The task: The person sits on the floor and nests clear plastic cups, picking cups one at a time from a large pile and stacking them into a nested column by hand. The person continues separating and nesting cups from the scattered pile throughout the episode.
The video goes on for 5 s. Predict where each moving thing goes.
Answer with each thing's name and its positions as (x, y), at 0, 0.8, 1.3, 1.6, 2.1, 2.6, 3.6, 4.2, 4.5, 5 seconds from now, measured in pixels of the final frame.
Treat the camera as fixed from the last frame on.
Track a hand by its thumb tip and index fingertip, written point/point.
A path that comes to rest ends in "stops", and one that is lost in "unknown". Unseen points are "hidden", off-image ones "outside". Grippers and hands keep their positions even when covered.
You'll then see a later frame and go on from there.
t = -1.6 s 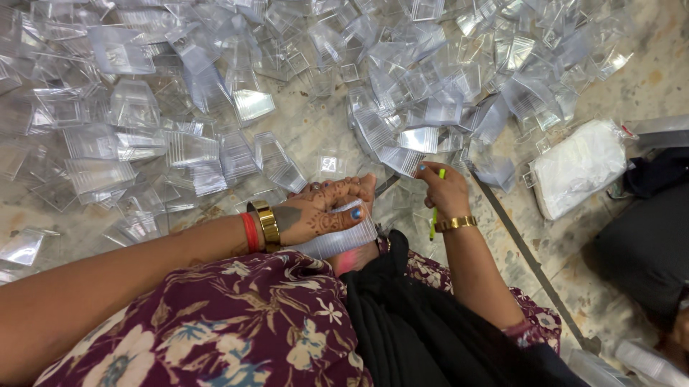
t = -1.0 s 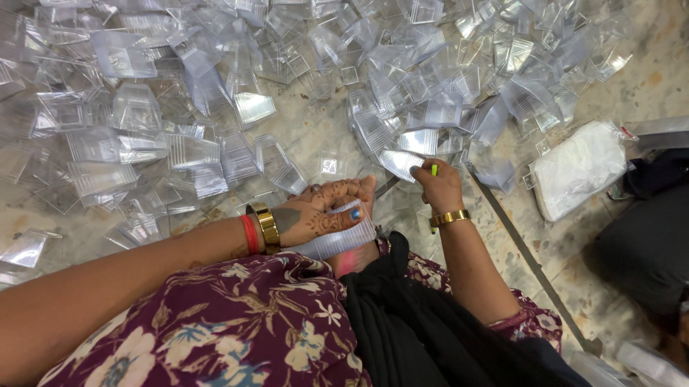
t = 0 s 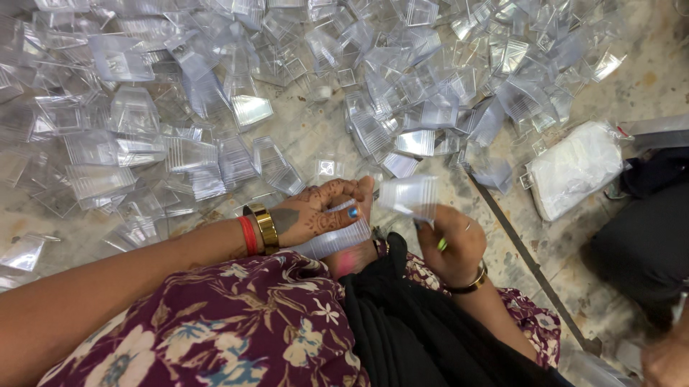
tall stack of nested clear cups: (334, 236) (338, 228) (341, 216) (334, 207) (348, 199) (343, 201) (355, 191) (336, 217) (325, 212) (315, 217)
neon green cutter: (442, 244) (423, 257) (417, 243) (419, 234) (377, 248) (390, 247) (399, 239) (416, 204) (418, 170) (422, 196)
short stack of clear cups: (409, 197) (391, 211) hidden hidden hidden hidden hidden hidden hidden hidden
small nested clear cups: (399, 164) (399, 164) (399, 164) (399, 164) (399, 164) (399, 164) (399, 164) (399, 164) (397, 165) (390, 183)
left hand: (355, 213)/(360, 194) (360, 233)/(367, 190) (350, 202)/(364, 173) (324, 167)/(341, 157) (324, 164)/(341, 147) (309, 164)/(336, 153) (329, 178)/(338, 157) (333, 191)/(340, 161) (305, 164)/(332, 162) (324, 182)/(328, 174)
right hand: (422, 219)/(423, 210) (397, 245)/(393, 227) (389, 234)/(398, 196) (391, 227)/(395, 197) (348, 253)/(372, 199) (354, 255)/(372, 203) (366, 242)/(382, 215) (395, 201)/(397, 196) (400, 168)/(416, 169) (399, 185)/(401, 175)

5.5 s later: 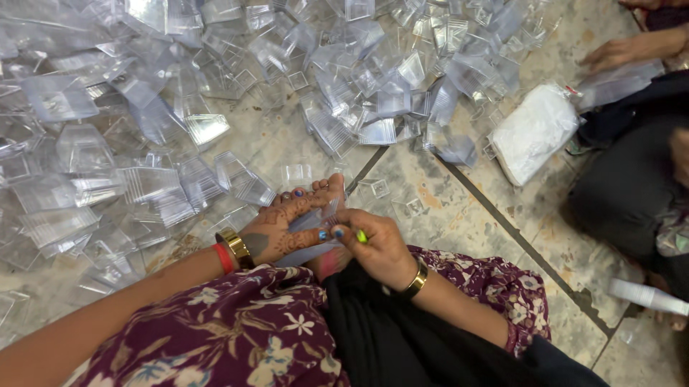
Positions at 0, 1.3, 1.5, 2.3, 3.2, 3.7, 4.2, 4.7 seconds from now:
tall stack of nested clear cups: (310, 234) (317, 219) (318, 218) (312, 227) (320, 181) (343, 222) (332, 238) (320, 235)
neon green cutter: (361, 236) (403, 219) (398, 211) (380, 216) (359, 229) (380, 252) (345, 285) (347, 241)
left hand: (324, 237)/(329, 198) (326, 229)/(331, 188) (324, 223)/(326, 184) (328, 226)/(326, 184) (317, 146)/(306, 109) (312, 179)/(319, 173) (294, 207)/(301, 199) (286, 204)/(288, 207)
right hand: (337, 233)/(332, 223) (391, 199)/(389, 192) (376, 202)/(368, 203) (355, 219)/(353, 223) (334, 243)/(340, 189) (363, 262)/(356, 223) (353, 241)/(331, 212) (328, 247)/(321, 197)

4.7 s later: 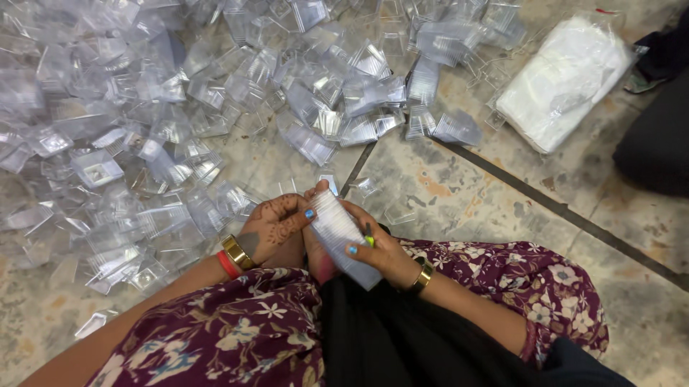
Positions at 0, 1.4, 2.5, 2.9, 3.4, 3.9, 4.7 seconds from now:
tall stack of nested clear cups: (344, 239) (346, 247) (356, 250) (356, 248) (354, 243) (358, 249) (360, 246)
neon green cutter: (369, 241) (379, 246) (384, 245) (383, 241) (387, 238) (387, 239) (393, 238)
left hand: (311, 214)/(315, 216) (305, 203)/(313, 198) (311, 217)/(311, 204) (330, 240)/(333, 226) (321, 223)/(327, 211) (322, 232)/(333, 226) (332, 237)/(326, 223)
right hand: (347, 249)/(342, 202) (355, 262)/(343, 215) (360, 262)/(346, 216) (358, 262)/(345, 209) (360, 254)/(353, 211) (362, 251)/(360, 217) (366, 249)/(362, 219)

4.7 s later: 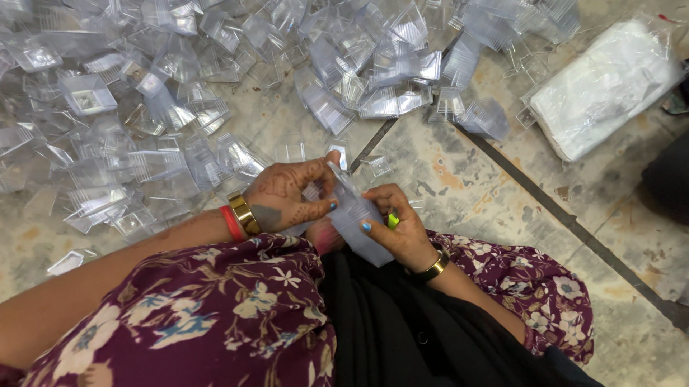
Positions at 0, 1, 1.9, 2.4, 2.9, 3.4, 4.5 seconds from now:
left hand: (332, 209)/(328, 195) (346, 220)/(338, 185) (342, 214)/(338, 177) (342, 215)/(338, 176) (340, 211)/(331, 181) (339, 212)/(332, 178) (340, 217)/(335, 187)
right hand: (363, 227)/(365, 197) (366, 219)/(367, 188) (369, 219)/(374, 194) (368, 220)/(374, 197) (373, 213)/(373, 198) (374, 210)/(372, 194) (379, 217)/(368, 191)

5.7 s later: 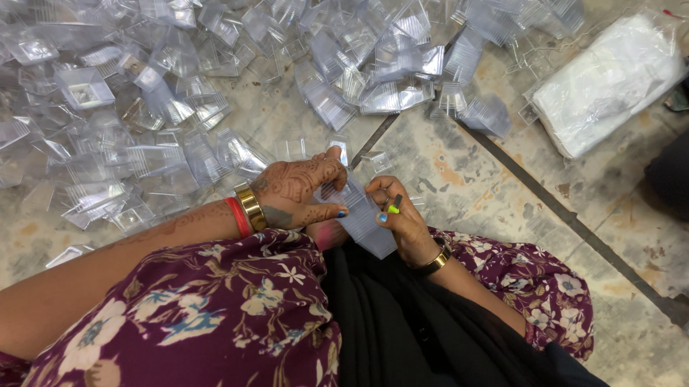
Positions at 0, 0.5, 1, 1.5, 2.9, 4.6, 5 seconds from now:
tall stack of nested clear cups: (360, 218) (361, 225) (388, 221) (352, 230) (387, 210) (657, 276) (657, 276)
neon green cutter: (393, 209) (386, 214) (376, 262) (380, 212) (385, 247) (582, 257) (613, 213)
left hand: (341, 216)/(338, 187) (346, 210)/(346, 180) (312, 198)/(314, 183) (315, 192)/(329, 171) (314, 191)/(320, 183) unknown
right hand: (380, 219)/(370, 186) (365, 223)/(354, 179) (418, 187)/(374, 170) (355, 211)/(349, 182) (401, 171)/(377, 167) (549, 195)/(561, 190) (548, 183)/(551, 181)

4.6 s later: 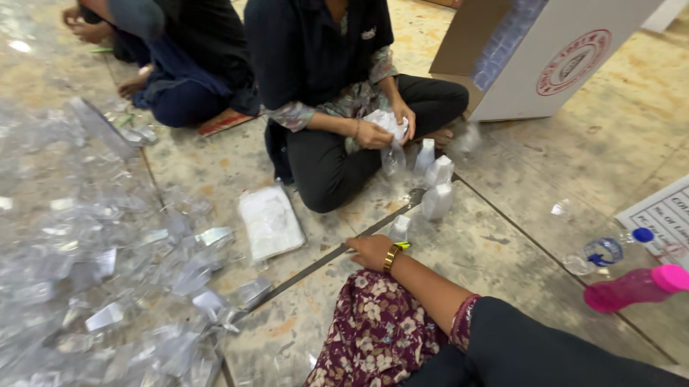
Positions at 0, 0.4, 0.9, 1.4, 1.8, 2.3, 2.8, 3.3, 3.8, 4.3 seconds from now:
neon green cutter: (402, 245) (373, 221) (374, 190) (364, 216) (344, 240) hidden hidden hidden (300, 276) (286, 361)
right hand: (351, 258)/(349, 249) (345, 255)/(346, 250) (329, 219)/(333, 217) (318, 249)/(322, 249) (307, 279)/(306, 275) (306, 272)/(304, 265) (312, 278)/(313, 271) (327, 278)/(330, 267) (283, 290)/(283, 277) (261, 375)/(242, 361)

